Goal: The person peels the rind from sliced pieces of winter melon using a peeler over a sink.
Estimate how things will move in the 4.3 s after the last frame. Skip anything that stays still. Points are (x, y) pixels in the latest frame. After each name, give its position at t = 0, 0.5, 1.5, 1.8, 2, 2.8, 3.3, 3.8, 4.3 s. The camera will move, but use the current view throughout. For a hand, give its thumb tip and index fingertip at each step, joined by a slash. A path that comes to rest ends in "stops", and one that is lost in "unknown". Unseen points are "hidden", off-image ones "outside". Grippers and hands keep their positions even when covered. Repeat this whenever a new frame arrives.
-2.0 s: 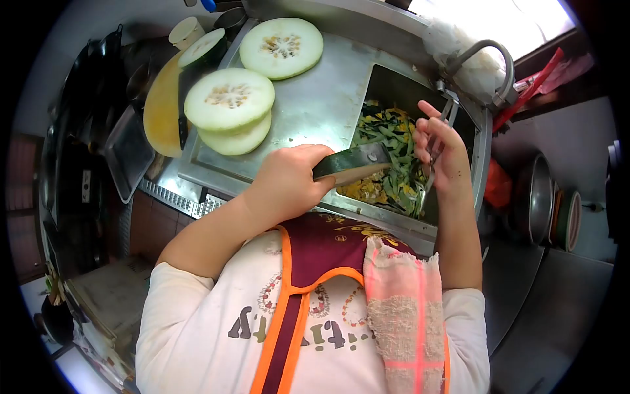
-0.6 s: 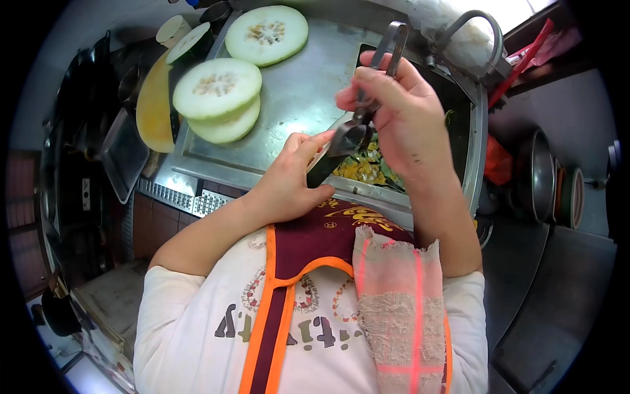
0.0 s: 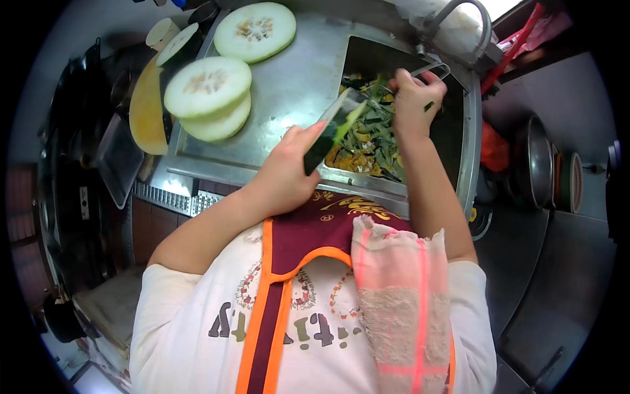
winter melon slice: (333, 130) (335, 143) (339, 153) (323, 143) (305, 145) (316, 151) (310, 150) (314, 145) (332, 152)
metal Y-shaped peeler: (417, 77) (362, 105) (396, 139) (375, 122) (380, 144) (361, 111) (344, 110) (350, 119) (357, 116)
left hand: (315, 172)/(322, 128) (323, 172)/(335, 125) (305, 195)/(333, 150) (296, 178)/(313, 139) (278, 181)/(283, 151) (285, 185)/(295, 152) (306, 189)/(303, 136) (290, 169)/(289, 147) (315, 167)/(321, 141)
right hand: (397, 75)/(412, 74) (359, 87)/(380, 78) (399, 120)/(395, 122) (377, 105)/(377, 107) (386, 132)/(380, 134) (365, 90)/(358, 98) (337, 80)/(341, 86) (351, 102)/(349, 105) (352, 91)/(355, 90)

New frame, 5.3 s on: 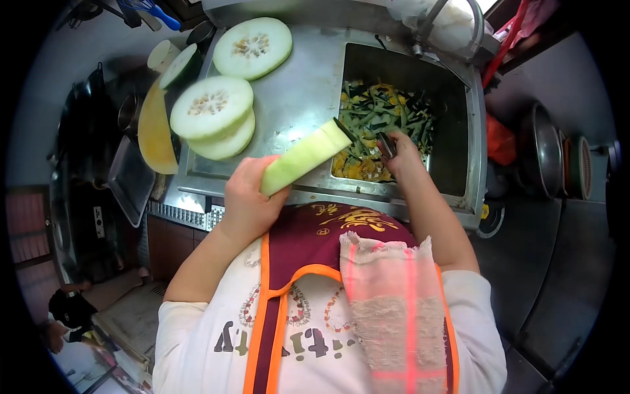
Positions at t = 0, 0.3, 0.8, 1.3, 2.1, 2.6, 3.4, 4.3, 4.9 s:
winter melon slice: (305, 158) (311, 162) (313, 160) (322, 154) (325, 159) (320, 155) (321, 154) (324, 146) (336, 164)
metal Y-shaped peeler: (385, 146) (356, 120) (338, 112) (369, 109) (380, 142) (375, 146) (375, 111) (353, 111) (364, 130)
left hand: (287, 181)/(280, 160) (296, 185)/(289, 163) (307, 181)/(300, 152) (316, 189)/(307, 145) (309, 196)/(310, 145) (300, 196)/(306, 143) (301, 193)/(309, 141) (312, 180)/(316, 129) (316, 192)/(331, 144)
right hand: (393, 128)/(388, 132) (348, 98)/(356, 94) (334, 101)/(350, 94) (365, 97)/(369, 96) (382, 124)/(381, 125) (379, 128)/(375, 132) (378, 99)/(377, 101) (349, 95)/(356, 92) (361, 108)/(371, 107)

